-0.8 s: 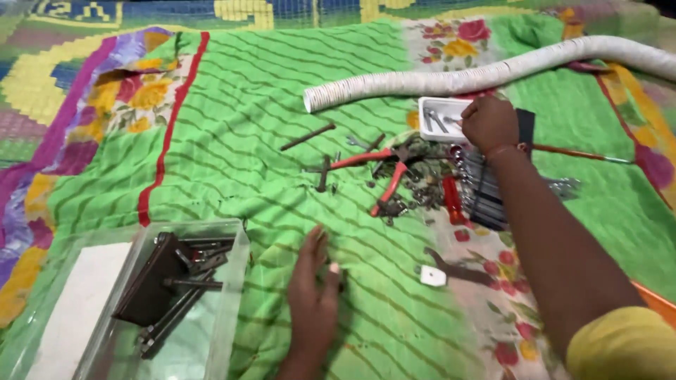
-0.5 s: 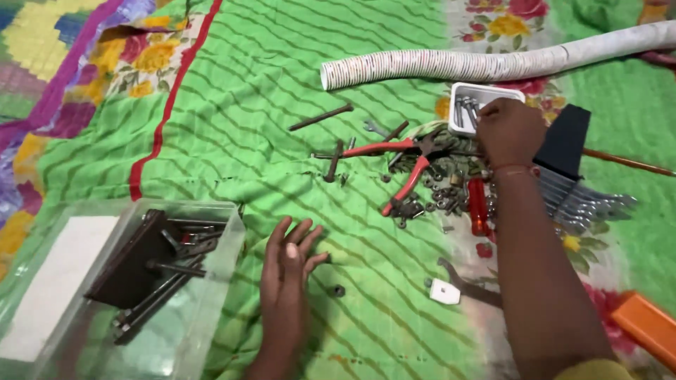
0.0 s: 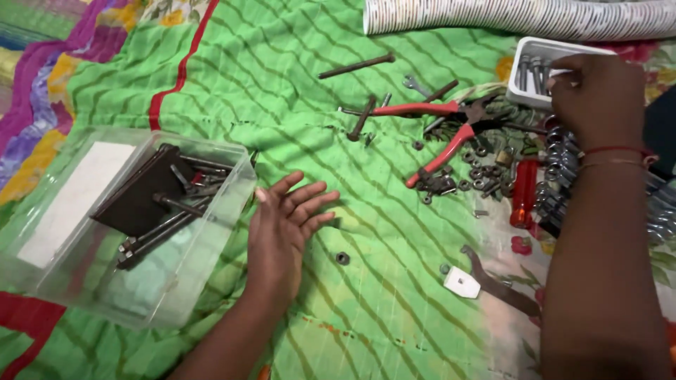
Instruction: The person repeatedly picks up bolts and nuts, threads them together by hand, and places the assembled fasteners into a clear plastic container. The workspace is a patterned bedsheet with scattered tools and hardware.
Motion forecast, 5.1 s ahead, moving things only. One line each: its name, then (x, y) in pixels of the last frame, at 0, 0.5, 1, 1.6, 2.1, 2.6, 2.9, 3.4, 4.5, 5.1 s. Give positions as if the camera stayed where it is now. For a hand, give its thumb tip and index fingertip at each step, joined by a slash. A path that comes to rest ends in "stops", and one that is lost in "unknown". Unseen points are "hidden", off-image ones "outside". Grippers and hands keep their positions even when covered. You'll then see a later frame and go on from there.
long silver bolt: (434, 125) (434, 125) (438, 106) (442, 84) (468, 92) (410, 62) (438, 85) (462, 118) (454, 117) (459, 125)
small steel nut: hidden hidden hidden hidden hidden (479, 169) (474, 171) (497, 136) (495, 129) (485, 135)
small silver wrench: (427, 94) (427, 94) (427, 94) (442, 97) (425, 105) stops
left hand: (260, 189)/(300, 174) (394, 59)/(410, 60) (362, 71)/(370, 65) (416, 73)/(421, 66) (455, 117)/(466, 125) (415, 91)/(421, 92) (419, 107)/(435, 101) (453, 127)/(462, 123) (446, 126)/(459, 116) (456, 136)/(468, 127)
right hand: (566, 78)/(560, 65) (601, 14)/outside (431, 125)/(435, 112) (464, 102)/(460, 85) (493, 105)/(496, 87) (493, 184)/(496, 151) (473, 183)/(480, 165) (495, 152)/(511, 138) (498, 131)/(494, 119) (485, 126)/(487, 140)

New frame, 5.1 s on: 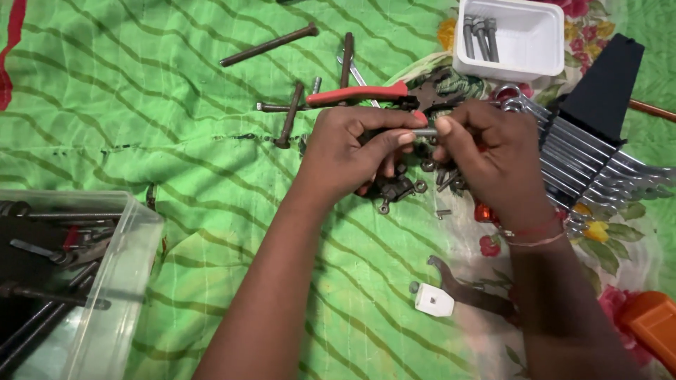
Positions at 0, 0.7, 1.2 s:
left hand: (409, 135)/(420, 123) (399, 137)/(405, 122) (399, 140)/(408, 125)
right hand: (440, 121)/(443, 136) (435, 116)/(430, 149) (419, 146)/(441, 133)

